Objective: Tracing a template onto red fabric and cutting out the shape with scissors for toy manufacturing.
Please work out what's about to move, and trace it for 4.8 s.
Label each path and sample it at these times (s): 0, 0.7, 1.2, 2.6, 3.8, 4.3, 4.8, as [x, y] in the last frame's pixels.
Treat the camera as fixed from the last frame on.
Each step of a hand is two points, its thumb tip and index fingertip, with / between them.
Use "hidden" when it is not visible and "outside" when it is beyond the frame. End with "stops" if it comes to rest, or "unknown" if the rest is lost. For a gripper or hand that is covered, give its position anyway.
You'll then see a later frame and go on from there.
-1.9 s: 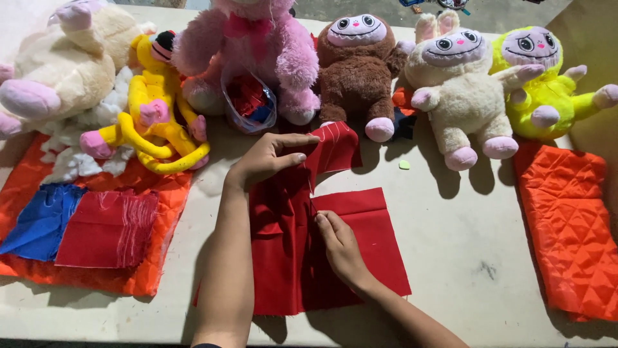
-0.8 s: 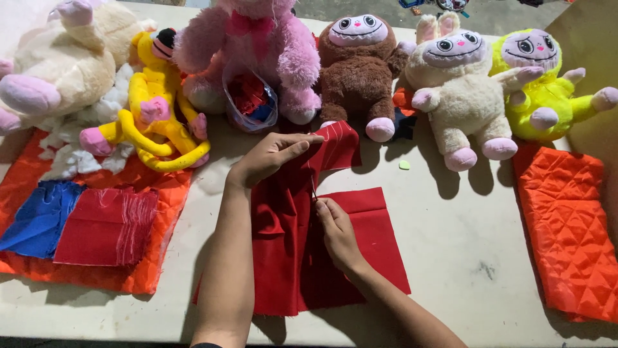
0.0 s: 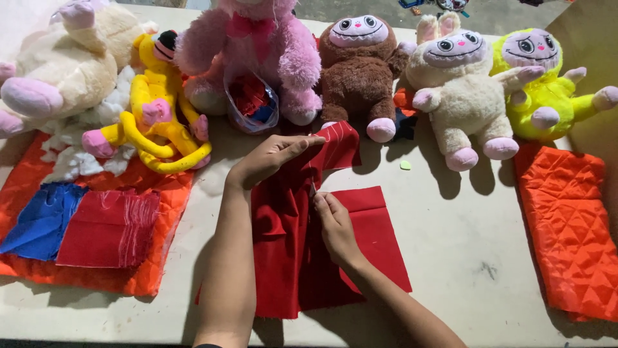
small black thread snips: [315, 192] [318, 190] [320, 189] [329, 197] [331, 193] stops
left hand: [307, 141]/[324, 139] [309, 146]/[323, 141] [309, 145]/[326, 141] [311, 173]/[327, 142] [322, 193]/[340, 150] stops
right hand: [320, 197]/[309, 206] [323, 194]/[314, 207] [323, 191]/[321, 208] [335, 192]/[335, 212] [331, 187]/[334, 209] stops

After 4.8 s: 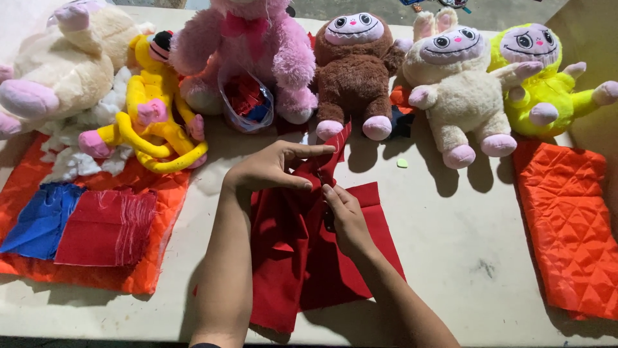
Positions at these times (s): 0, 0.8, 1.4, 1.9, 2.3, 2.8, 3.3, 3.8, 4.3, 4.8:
large red fabric sheet: [307, 248] [308, 250] [307, 251] [319, 249] [337, 236] [351, 239] stops
small red fabric piece with chalk outlines: [332, 154] [335, 156] [328, 150] [323, 129] [314, 168] [341, 190] [339, 182] [333, 163] [344, 147] [352, 158]
small black thread snips: [325, 189] [328, 189] [326, 182] [366, 203] [423, 179] [376, 154] [362, 167] [393, 160] [383, 163] [395, 160]
left hand: [314, 188]/[332, 145] [316, 195]/[338, 147] [312, 192]/[331, 136] [312, 145]/[315, 107] [306, 163]/[314, 153] [337, 169]/[329, 146] [322, 162]/[330, 152] [262, 150]/[278, 123] [344, 170]/[316, 134] [327, 168]/[326, 140]
right hand: [326, 187]/[325, 206] [329, 185]/[329, 206] [329, 186]/[327, 201] [374, 215]/[372, 208] [416, 192]/[424, 184] [367, 160]/[355, 154] [340, 179]/[335, 172] [370, 157]/[374, 157] [361, 160]/[373, 169] [371, 158]/[378, 164]

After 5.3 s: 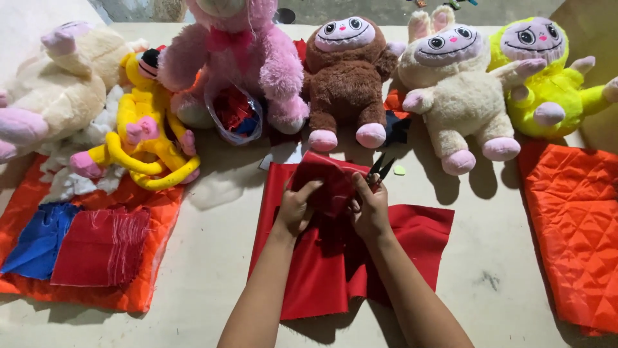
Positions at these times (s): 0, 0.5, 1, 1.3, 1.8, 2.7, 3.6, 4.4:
small red fabric piece with chalk outlines: [328, 182] [338, 162] [334, 162] [325, 168] [324, 164] [334, 157] [322, 164] [336, 170]
small black thread snips: [378, 174] [387, 174] [360, 187] [335, 195] [378, 172] [388, 164] [382, 175] [377, 172]
left hand: [327, 181]/[323, 168] [293, 163]/[275, 139] [314, 175]/[308, 154] [315, 170]/[303, 154] [313, 178]/[306, 156] [306, 178]/[309, 157] [260, 167]/[302, 166] [340, 190]/[328, 161]
right hand: [353, 172]/[359, 181] [363, 168]/[367, 178] [368, 162]/[340, 187] [341, 179]/[321, 203] [375, 164]/[359, 159] [366, 159]/[370, 155] [357, 170]/[363, 174] [348, 178]/[353, 180]

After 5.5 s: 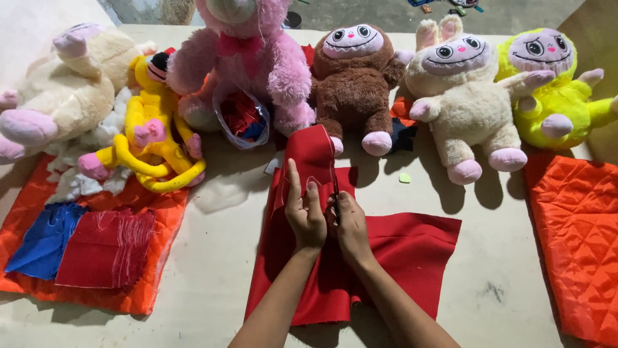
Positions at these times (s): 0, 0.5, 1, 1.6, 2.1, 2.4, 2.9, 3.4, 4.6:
small red fabric piece with chalk outlines: [312, 166] [344, 175] [327, 158] [357, 161] [356, 205] [327, 185] [314, 176] stops
small black thread snips: [336, 193] [372, 183] [375, 188] [410, 180] [389, 175] [380, 176] [361, 183] stops
left hand: [312, 183]/[290, 161] [319, 184]/[321, 163] [305, 175]/[308, 146] [292, 177]/[288, 147] [341, 198]/[350, 195] [321, 172]/[324, 166] [310, 173]/[303, 154] [319, 179]/[312, 157] [317, 183]/[310, 162]
right hand: [343, 191]/[328, 205] [362, 184]/[353, 197] [386, 176]/[367, 202] [389, 174]/[395, 185] [359, 180]/[360, 180] [396, 163]/[356, 169] [373, 176]/[349, 192] [361, 177]/[355, 202] [366, 178]/[360, 205]

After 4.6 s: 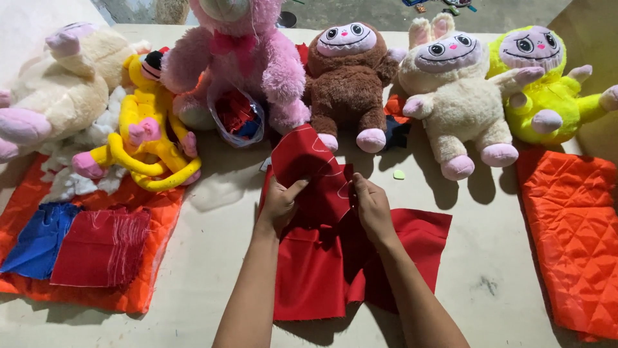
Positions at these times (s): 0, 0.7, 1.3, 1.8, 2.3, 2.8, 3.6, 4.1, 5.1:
small red fabric piece with chalk outlines: [312, 175] [314, 183] [320, 188] [320, 198] [319, 195] [321, 195] [326, 197] [330, 200] [330, 201]
small black thread snips: [351, 181] [349, 183] [361, 180] [355, 182] [349, 182] [351, 181] [356, 178] [362, 176] [369, 175]
left hand: [312, 180]/[305, 159] [318, 177]/[309, 161] [323, 189]/[318, 169] [307, 173]/[311, 170] [321, 185]/[313, 179] [323, 187]/[313, 176] [331, 187]/[321, 175] [340, 189]/[330, 175] [336, 187]/[329, 172]
right hand: [360, 174]/[354, 201] [356, 174]/[349, 200] [370, 165]/[351, 185] [332, 190]/[339, 187] [336, 185]/[335, 181] [356, 174]/[347, 193] [361, 169]/[347, 185] [371, 169]/[356, 188] [378, 169]/[361, 185]

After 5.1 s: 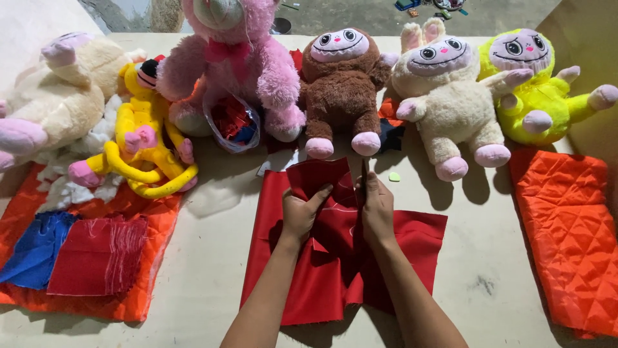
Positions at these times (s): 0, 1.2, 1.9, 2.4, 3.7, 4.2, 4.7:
right hand: [373, 172]/[356, 188] [366, 174]/[355, 195] [360, 177]/[351, 199] [367, 176]/[354, 196] [365, 175]/[356, 199] [365, 173]/[357, 199] [369, 172]/[359, 197]

